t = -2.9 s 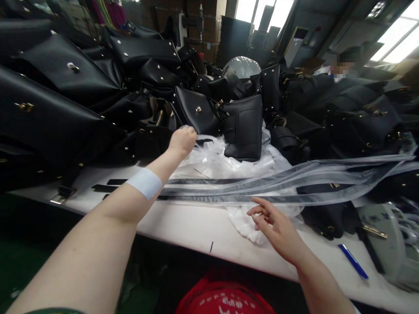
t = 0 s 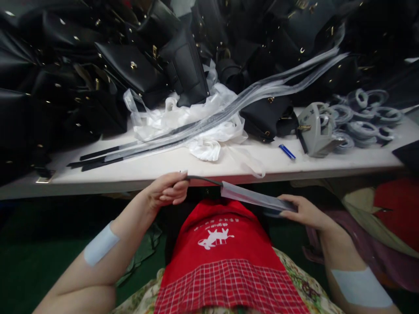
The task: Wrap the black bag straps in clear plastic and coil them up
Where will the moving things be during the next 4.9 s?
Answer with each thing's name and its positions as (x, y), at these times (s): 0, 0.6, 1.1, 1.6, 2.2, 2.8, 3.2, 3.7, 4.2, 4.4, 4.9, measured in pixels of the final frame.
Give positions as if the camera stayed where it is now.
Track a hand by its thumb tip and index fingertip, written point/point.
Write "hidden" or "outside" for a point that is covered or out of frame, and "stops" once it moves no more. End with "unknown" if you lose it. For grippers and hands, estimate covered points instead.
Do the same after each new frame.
black strap in clear sleeve: (252, 197) (252, 189) (261, 189) (249, 186) (257, 190) (261, 186) (247, 180) (252, 177) (247, 168) (255, 178) (246, 179)
left hand: (190, 175)/(176, 190) (223, 158)/(228, 154) (256, 202)/(242, 216) (250, 177)/(254, 190) (256, 178)/(258, 204) (256, 181)/(258, 207) (255, 181)/(248, 182) (239, 156)/(250, 185) (249, 157)/(248, 165) (261, 185)/(247, 191) (247, 158)/(250, 186)
right hand: (276, 212)/(272, 206) (282, 218)/(265, 230) (269, 196)/(268, 174) (246, 192)/(244, 202) (258, 191)/(256, 174) (270, 185)/(271, 169) (257, 212)/(244, 218) (260, 191)/(263, 178) (259, 198)/(247, 205) (266, 185)/(261, 194) (249, 188)/(236, 193)

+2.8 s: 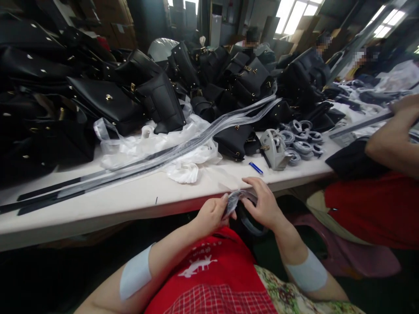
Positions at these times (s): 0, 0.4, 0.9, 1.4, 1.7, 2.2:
black strap in clear sleeve: (236, 201) (223, 196) (228, 193) (222, 185) (231, 194) (223, 196)
left hand: (230, 196)/(235, 221) (229, 196)/(225, 199) (214, 175)/(225, 201) (222, 176)/(223, 183) (236, 200)/(225, 208) (221, 177)/(226, 201)
right hand: (243, 198)/(242, 184) (234, 225)/(224, 235) (237, 205)/(238, 193) (234, 211)/(225, 221) (240, 199)/(238, 208) (226, 204)/(216, 211)

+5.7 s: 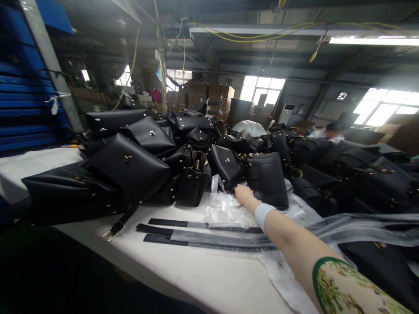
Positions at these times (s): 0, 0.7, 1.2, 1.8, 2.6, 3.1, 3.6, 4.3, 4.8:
small translucent plastic piece: hidden (279, 190) outside outside outside outside outside outside outside
right hand: (234, 195)/(236, 192) (281, 187)/(276, 188) unknown

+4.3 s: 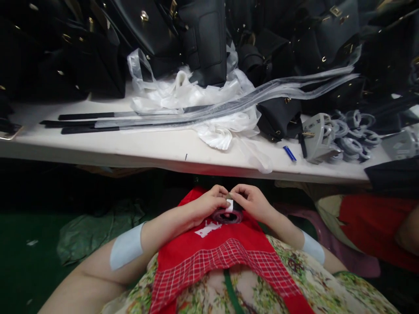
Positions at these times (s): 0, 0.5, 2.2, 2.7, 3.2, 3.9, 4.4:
black strap in clear sleeve: (228, 214) (222, 212) hidden (257, 179) (249, 177) (250, 177) (244, 177)
small translucent plastic piece: (229, 206) (227, 207) hidden (255, 186) (250, 185) (249, 183) (241, 178)
piece of clear tape: hidden hidden (335, 156) (284, 170) (253, 186) (250, 185) (246, 183)
left hand: (228, 206)/(228, 195) (228, 206)/(229, 208) unknown
right hand: (230, 195)/(231, 199) (228, 197)/(229, 202) (337, 155)/(335, 160) (293, 170)/(289, 174) (255, 187)/(255, 194) (249, 188)/(250, 194) (253, 191)/(252, 196)

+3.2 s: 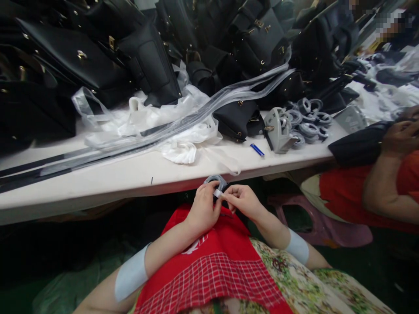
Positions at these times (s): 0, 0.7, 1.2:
small translucent plastic piece: (218, 194) (216, 192) (210, 189)
left hand: (219, 197)/(220, 184) (215, 196)/(217, 184) (207, 187)/(211, 182)
right hand: (221, 195)/(225, 201) (214, 197)/(221, 202) (215, 201)/(219, 206)

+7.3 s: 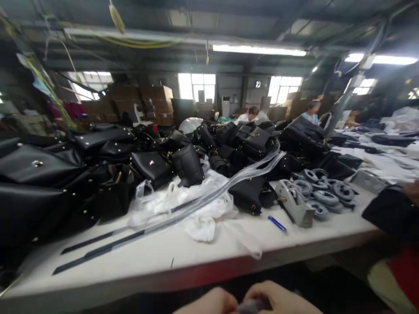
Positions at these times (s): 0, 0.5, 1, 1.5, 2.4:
black strap in clear sleeve: (250, 306) (250, 297) (235, 265) (249, 268) (242, 254)
left hand: outside/(242, 309) (215, 305)/outside (211, 222)/(216, 222) (243, 273)/(248, 281) (239, 236)/(241, 250)
right hand: outside/(255, 303) (285, 297)/(284, 298) (242, 300)/outside (266, 273)/(264, 308) (236, 285)/(238, 291)

